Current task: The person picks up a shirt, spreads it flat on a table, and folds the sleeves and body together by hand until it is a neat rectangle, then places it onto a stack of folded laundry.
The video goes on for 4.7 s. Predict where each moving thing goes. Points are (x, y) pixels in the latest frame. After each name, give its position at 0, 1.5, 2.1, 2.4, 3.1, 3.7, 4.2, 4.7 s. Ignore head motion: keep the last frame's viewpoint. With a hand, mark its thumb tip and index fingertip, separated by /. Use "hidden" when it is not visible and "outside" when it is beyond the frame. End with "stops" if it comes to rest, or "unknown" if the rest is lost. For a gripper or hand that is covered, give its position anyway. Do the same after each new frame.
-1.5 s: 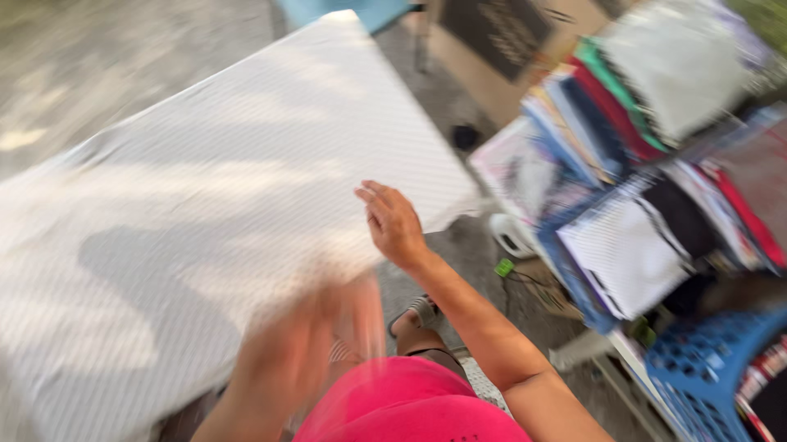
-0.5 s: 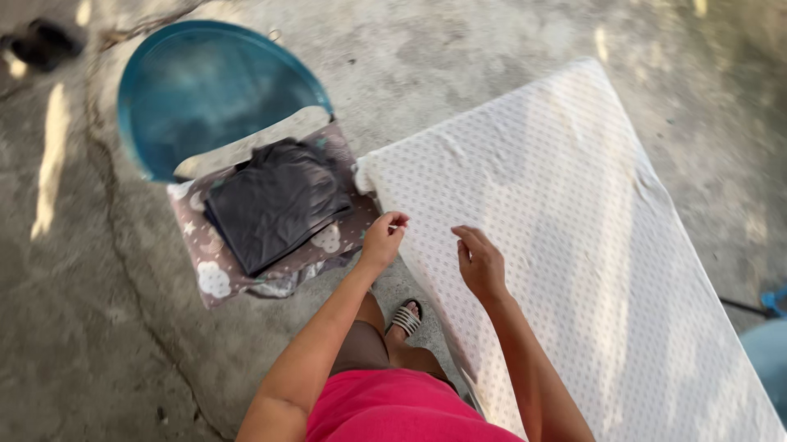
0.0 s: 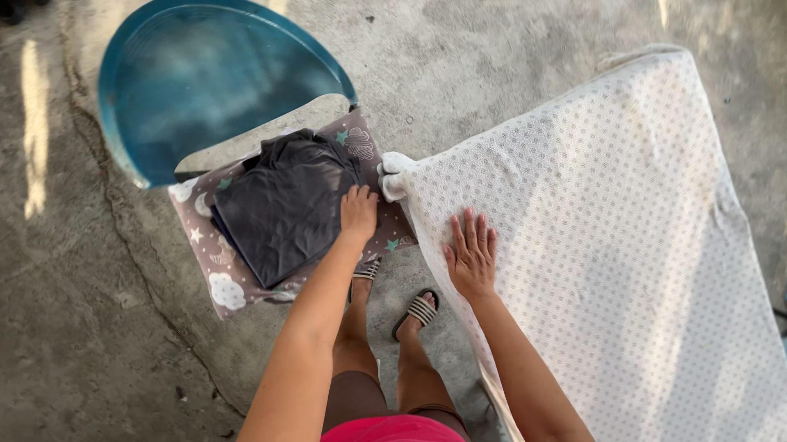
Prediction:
dark gray T-shirt: (285, 206) (498, 268) outside outside (665, 390) (597, 288) (608, 296) (571, 333)
right hand: (446, 245)/(454, 216) (547, 254)/(557, 226) outside outside outside outside outside outside

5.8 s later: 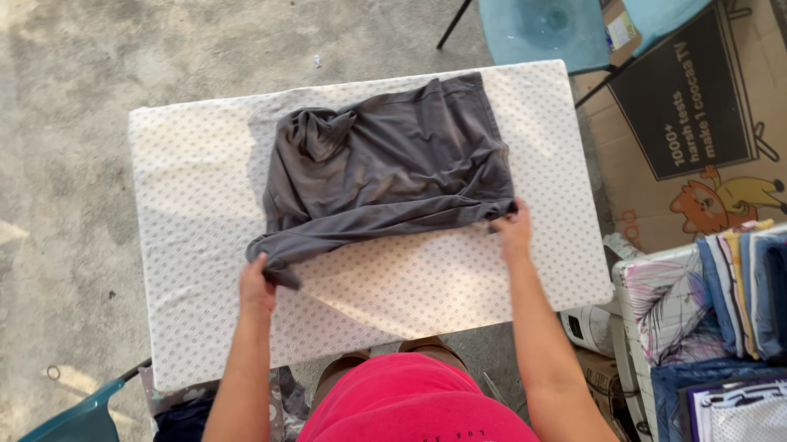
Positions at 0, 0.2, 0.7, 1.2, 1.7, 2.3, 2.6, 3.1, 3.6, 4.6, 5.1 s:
dark gray T-shirt: (387, 172) (389, 172) (392, 187) (391, 213) (289, 105) (350, 212) (359, 209) (359, 197) (364, 208) (347, 196) (355, 201)
left hand: (264, 254)/(260, 249) (241, 244)/(246, 240) (258, 282)/(258, 281) (282, 293)/(283, 304) outside (244, 344)/(228, 330) (240, 344)/(222, 327) (255, 322)/(232, 315) (247, 243)/(235, 250) (229, 289)/(225, 289) (224, 287)/(198, 264)
right hand: (495, 218)/(518, 193) (535, 204)/(554, 182) (547, 239)/(542, 226) (521, 257)/(519, 257) (640, 45)/(643, 43) (518, 262)/(521, 257) (530, 265)/(528, 262) (512, 262)/(525, 253) (460, 264)/(477, 238) (505, 260)/(524, 261) (534, 252)/(539, 239)

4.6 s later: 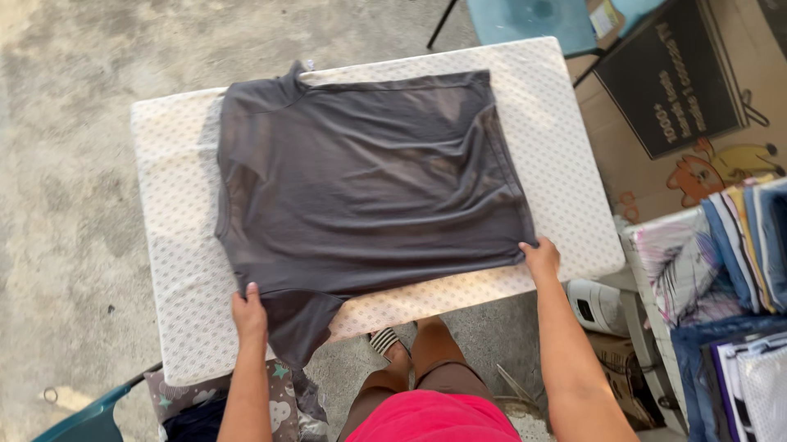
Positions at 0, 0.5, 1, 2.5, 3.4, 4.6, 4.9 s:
dark gray T-shirt: (366, 187) (376, 189) (384, 201) (389, 176) (383, 160) (380, 186) (369, 180)
left hand: (252, 283)/(247, 286) (250, 280)/(224, 257) (337, 112)/(344, 102) (441, 80)/(445, 72) (477, 70)/(474, 60) (220, 154)/(202, 160) (324, 196)/(309, 175)
right hand: (524, 242)/(542, 243) (551, 232)/(555, 219) (493, 118)/(499, 117) (526, 186)/(528, 184) (538, 234)/(546, 222) (437, 172)/(435, 150) (414, 189)/(418, 162)

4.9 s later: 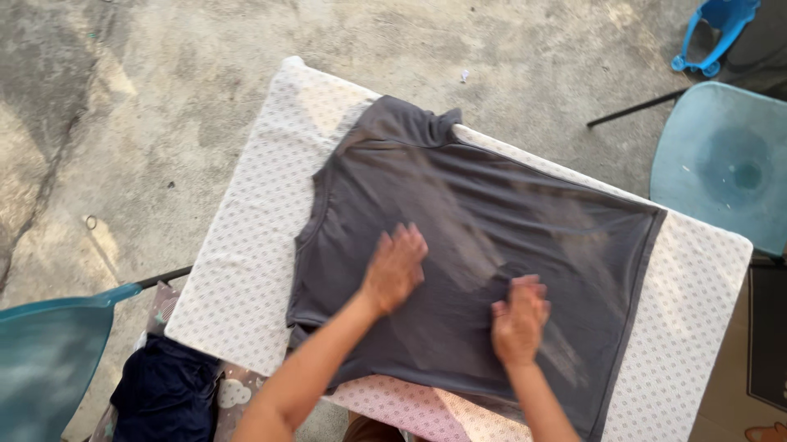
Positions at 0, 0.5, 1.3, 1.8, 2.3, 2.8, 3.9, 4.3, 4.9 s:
left hand: (413, 260)/(412, 230) (315, 261)/(286, 233) (375, 361)/(399, 354) (365, 363)/(398, 359) (414, 366)/(414, 354) (466, 393)/(484, 352) (306, 291)/(291, 272) (315, 340)/(307, 324) (299, 345)/(301, 331)
right hand: (506, 303)/(529, 280) (575, 354)/(608, 342) (600, 422)/(596, 424) (604, 429)/outside (584, 417)/(619, 404) (597, 361)/(634, 353) (553, 387)/(583, 369) (561, 424)/(570, 398) (609, 422)/(607, 416)

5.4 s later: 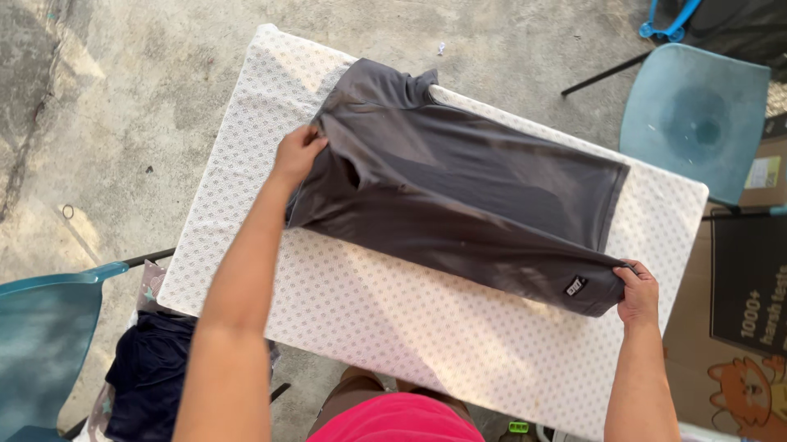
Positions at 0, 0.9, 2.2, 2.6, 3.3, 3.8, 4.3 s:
dark gray T-shirt: (455, 196) (453, 187) (436, 235) (434, 237) (438, 261) (425, 275) (365, 262)
left hand: (324, 142)/(320, 135) (297, 195)/(284, 198) (260, 259)/(256, 265) (262, 258)/(257, 261) (543, 364)/(573, 359) (491, 339)/(485, 335) (251, 286)/(259, 256)
right hand: (615, 262)/(616, 255) (583, 286)/(584, 282) (570, 361)/(567, 366) (566, 359)/(564, 367) (544, 371)/(541, 363) (519, 362)/(516, 359) (570, 220)/(565, 220)

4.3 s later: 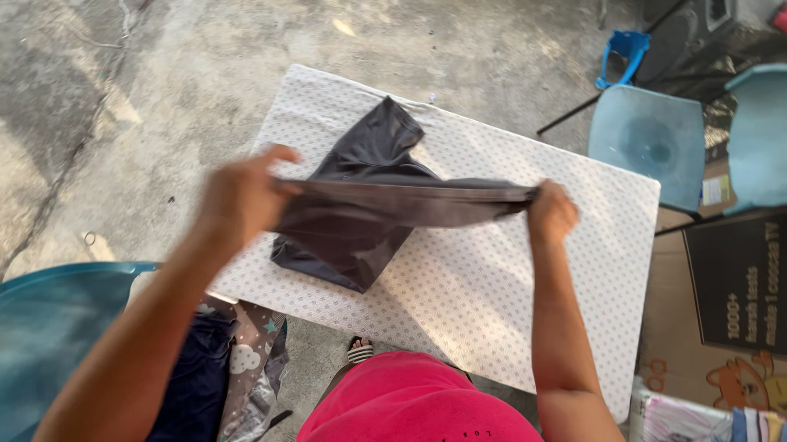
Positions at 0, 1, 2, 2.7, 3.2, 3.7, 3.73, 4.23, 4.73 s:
dark gray T-shirt: (375, 206) (380, 158) (338, 17) (396, 203) (387, 175) (421, 176) (423, 178) (505, 160) (520, 75)
left hand: (290, 194)/(298, 171) (218, 233)/(219, 239) (79, 12)/outside (359, 362)/(366, 338) (408, 298)/(407, 280) (295, 171)/(300, 165) (299, 173)/(303, 168) (326, 57)/(319, 70) outside
right hand: (541, 187)/(537, 190) (547, 216)/(553, 232) unknown

